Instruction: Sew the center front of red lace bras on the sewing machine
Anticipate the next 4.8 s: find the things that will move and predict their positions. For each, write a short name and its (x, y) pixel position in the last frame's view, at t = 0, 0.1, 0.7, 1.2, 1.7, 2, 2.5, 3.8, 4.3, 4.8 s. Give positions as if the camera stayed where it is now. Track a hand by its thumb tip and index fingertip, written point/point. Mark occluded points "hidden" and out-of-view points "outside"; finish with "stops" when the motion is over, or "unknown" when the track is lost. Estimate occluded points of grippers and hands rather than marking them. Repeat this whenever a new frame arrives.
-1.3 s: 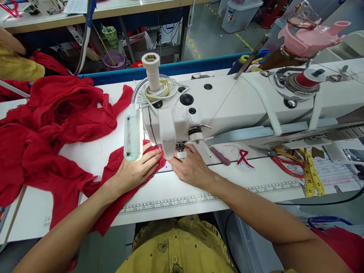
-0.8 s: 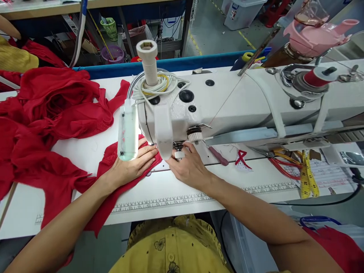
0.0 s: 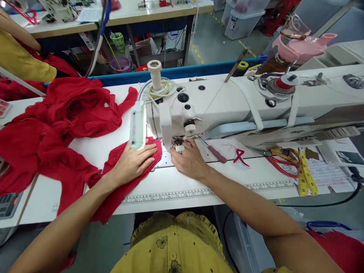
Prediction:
red lace bra: (121, 182) (121, 185) (126, 177) (156, 174) (161, 167) stops
left hand: (152, 157)/(158, 149) (145, 156)/(149, 146) (124, 157)/(123, 156) (141, 170)/(145, 159) (157, 176)/(163, 168) (161, 176)/(165, 163) (159, 173)/(163, 162) unknown
right hand: (174, 152)/(170, 153) (174, 153)/(169, 152) (157, 191)/(148, 193) (185, 178)/(182, 179) (166, 174)/(161, 168) (168, 169)/(163, 165) (166, 167)/(161, 158) (169, 180)/(166, 158) stops

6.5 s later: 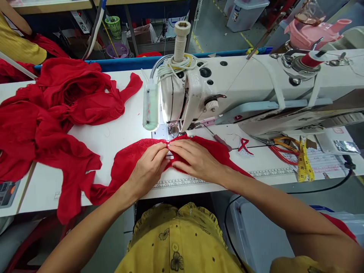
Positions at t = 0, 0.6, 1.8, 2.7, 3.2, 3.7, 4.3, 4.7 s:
left hand: (165, 160)/(170, 151) (167, 164)/(166, 147) (164, 176)/(167, 167) (170, 177)/(168, 163) (180, 184)/(178, 166) (179, 184)/(178, 167) (177, 183)/(176, 168) (169, 180)/(166, 166)
right hand: (175, 161)/(168, 149) (176, 169)/(169, 147) (171, 164)/(164, 160) (175, 168)/(164, 146) (171, 154)/(164, 151) (174, 155)/(164, 151) (182, 166)/(176, 162) (182, 165)/(175, 161)

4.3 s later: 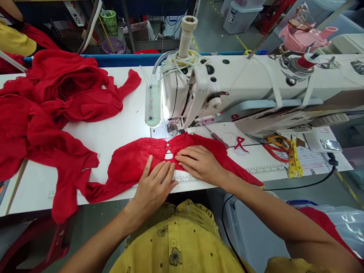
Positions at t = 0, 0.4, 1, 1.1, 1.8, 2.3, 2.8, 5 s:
left hand: (177, 180)/(176, 165) (168, 177)/(166, 163) (169, 177)/(165, 161) (169, 175)/(165, 158) (164, 158)/(163, 150) (165, 160)/(163, 145) (152, 182)/(157, 170) unknown
right hand: (182, 163)/(176, 159) (182, 162)/(175, 158) (170, 161)/(162, 154) (169, 161)/(162, 154) (173, 163)/(169, 145) (174, 163)/(170, 144) (197, 186)/(190, 172) outside

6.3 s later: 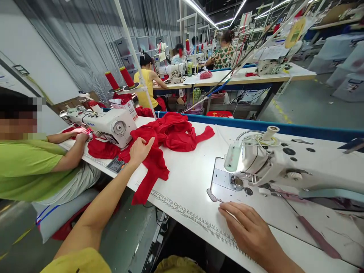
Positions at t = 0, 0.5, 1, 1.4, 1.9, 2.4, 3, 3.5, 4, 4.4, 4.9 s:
red lace bra: (151, 154) (143, 146) (210, 236) (234, 242) (232, 186) (225, 208) stops
left hand: (151, 138)/(145, 143) (146, 132)/(146, 136) (218, 220)/(222, 206) (194, 217)/(207, 205) (176, 169)/(179, 154) (220, 224)/(235, 219) (223, 202)/(219, 192) (230, 208)/(224, 202) (224, 206)/(229, 209) (219, 203)/(230, 201) (223, 205)/(229, 195)
right hand: (231, 214)/(218, 211) (239, 213)/(228, 208) (258, 254)/(241, 241) outside/(291, 242) outside/(352, 244) (245, 228)/(237, 213) (237, 221)/(232, 221) (238, 223)/(233, 223) (232, 219)/(231, 202) (233, 221)/(233, 202) (233, 221)/(233, 200)

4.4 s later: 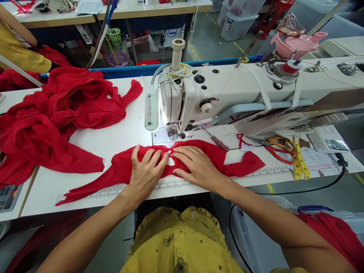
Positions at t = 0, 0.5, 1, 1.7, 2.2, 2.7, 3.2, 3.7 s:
left hand: (160, 162)/(169, 154) (164, 161)/(167, 149) (164, 161)/(166, 147) (164, 161)/(168, 149) (166, 151)/(167, 145) (164, 148)/(162, 150) stops

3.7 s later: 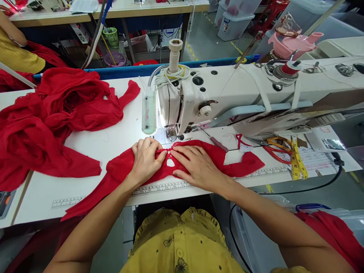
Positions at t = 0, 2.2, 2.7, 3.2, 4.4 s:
left hand: (164, 150)/(160, 152) (163, 151)/(160, 153) (164, 151)/(160, 153) (163, 150)/(160, 148) (163, 161)/(169, 154)

